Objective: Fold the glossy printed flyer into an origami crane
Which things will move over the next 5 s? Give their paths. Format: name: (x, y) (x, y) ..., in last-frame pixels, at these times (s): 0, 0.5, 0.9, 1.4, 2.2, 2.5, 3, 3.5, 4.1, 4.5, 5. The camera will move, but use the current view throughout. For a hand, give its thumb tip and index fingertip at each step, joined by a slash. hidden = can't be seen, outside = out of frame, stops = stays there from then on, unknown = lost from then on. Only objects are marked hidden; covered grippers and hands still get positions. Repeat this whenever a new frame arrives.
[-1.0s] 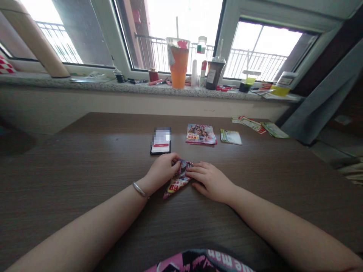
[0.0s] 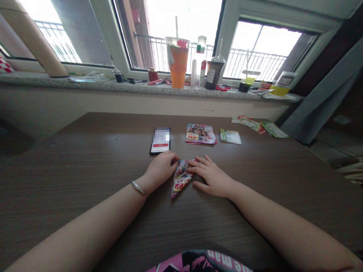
glossy printed flyer sheet: (183, 175) (182, 174) (183, 172) (184, 172) (191, 161) (192, 160) (193, 159) (192, 159) (194, 158) (196, 158) (199, 158)
left hand: (177, 162)/(179, 163) (177, 161)/(178, 162) (176, 161)/(177, 162) (176, 161)/(177, 162) (189, 171)/(189, 172) (187, 172)/(190, 172) (188, 175)/(194, 171) (186, 176)/(191, 174) (184, 178)/(191, 171) stops
right hand: (194, 185)/(186, 171) (194, 184)/(185, 173) (195, 185)/(186, 175) (198, 185)/(189, 178) (198, 180)/(191, 170) (199, 179)/(191, 169) (198, 178)/(193, 171) (199, 178)/(192, 170) (199, 176)/(194, 166) (199, 177)/(198, 166) (203, 174)/(203, 164)

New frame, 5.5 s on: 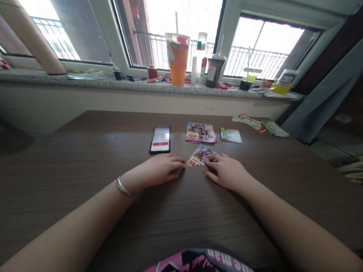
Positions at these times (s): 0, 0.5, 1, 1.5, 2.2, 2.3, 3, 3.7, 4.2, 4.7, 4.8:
left hand: (178, 175)/(187, 169) (178, 168)/(180, 164) (186, 178)/(198, 165) (187, 178)/(197, 165) (187, 177)/(198, 165) (188, 177)/(198, 165) (187, 177)/(199, 165) (188, 177)/(198, 165) stops
right hand: (206, 173)/(205, 163) (205, 176)/(203, 163) (200, 177)/(194, 168) (205, 171)/(199, 168) (218, 168)/(212, 171) (220, 168)/(215, 172) (227, 167)/(221, 173) (231, 168)/(228, 175) (207, 174)/(194, 167) stops

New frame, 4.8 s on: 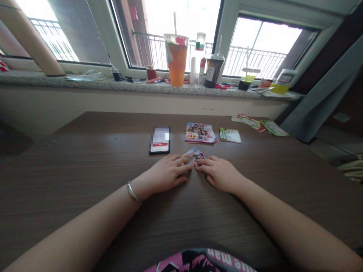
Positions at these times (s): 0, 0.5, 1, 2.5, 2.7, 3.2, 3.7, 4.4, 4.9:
glossy printed flyer sheet: (195, 157) (192, 158) (195, 158) (192, 168) (191, 168) (191, 168) (192, 167) (197, 165) (194, 166)
left hand: (186, 179)/(195, 168) (179, 168)/(180, 170) (191, 181)/(198, 177) (188, 177)/(191, 167) (187, 174)/(189, 167) (188, 175)/(194, 154) (185, 174)/(187, 150) (186, 178)/(196, 172) (188, 183)/(191, 175)
right hand: (207, 175)/(196, 169) (206, 174)/(197, 170) (200, 171)/(203, 161) (200, 183)/(196, 171) (200, 184)/(197, 175) (202, 175)/(202, 177) (206, 168)/(209, 171) (212, 161)/(214, 165) (208, 164)/(214, 169)

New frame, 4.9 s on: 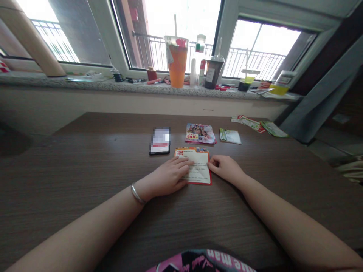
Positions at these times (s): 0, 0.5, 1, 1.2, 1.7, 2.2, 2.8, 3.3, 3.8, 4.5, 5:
glossy printed flyer sheet: (195, 166) (193, 166) (191, 166) (190, 166) (191, 166) (191, 162) (191, 162) (192, 162) (190, 163) (190, 163) (192, 158)
left hand: (189, 183)/(191, 175) (185, 178)/(196, 170) (184, 171)/(190, 169) (186, 177)/(190, 168) (187, 195)/(192, 170) (190, 182)/(189, 177) (186, 173)/(185, 175) (185, 171)/(186, 171) (183, 171)/(179, 173) (181, 168)/(180, 167) (186, 167)/(189, 161)
right hand: (208, 165)/(214, 169) (205, 173)/(199, 167) (204, 186)/(194, 171) (203, 185)/(193, 172) (202, 180)/(196, 175) (202, 183)/(196, 176) (203, 179)/(197, 179) (202, 177)/(195, 169) (202, 175)/(194, 174) (201, 176)/(193, 173) (202, 172)/(196, 169)

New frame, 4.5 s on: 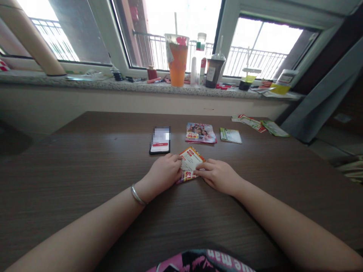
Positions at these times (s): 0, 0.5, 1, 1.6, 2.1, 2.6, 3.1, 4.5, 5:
glossy printed flyer sheet: (190, 164) (193, 158) (191, 157) stops
left hand: (181, 169)/(181, 168) (186, 168)/(190, 162) (188, 175)/(192, 165) (185, 174)/(191, 165) (186, 175)/(191, 165) (186, 175)/(191, 165) (188, 179)/(191, 165) (192, 181)/(195, 166) (191, 182)/(196, 167)
right hand: (201, 177)/(194, 174) (203, 173)/(196, 170) (203, 169)/(198, 166) (203, 168)/(201, 168) (202, 168)/(201, 168) (202, 167)/(200, 167) (202, 167)/(199, 166) (203, 166)/(201, 165) (205, 167)/(202, 167)

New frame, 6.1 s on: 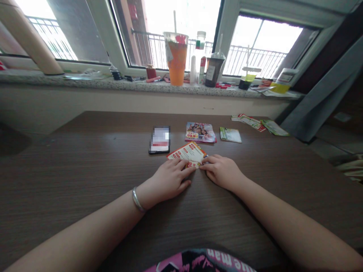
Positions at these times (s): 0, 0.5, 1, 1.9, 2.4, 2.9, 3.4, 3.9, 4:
left hand: (191, 182)/(197, 168) (191, 183)/(197, 168) (190, 183)/(196, 169) (191, 183)/(197, 169) (191, 183)/(198, 169) (187, 179)/(193, 171) (180, 176)/(188, 174) (174, 176)/(179, 179) (175, 176)/(179, 178)
right hand: (206, 170)/(200, 170) (213, 168)/(206, 168) (217, 166)/(212, 168) (208, 166)/(205, 165) (207, 168)/(200, 170) (207, 168)/(202, 170) stops

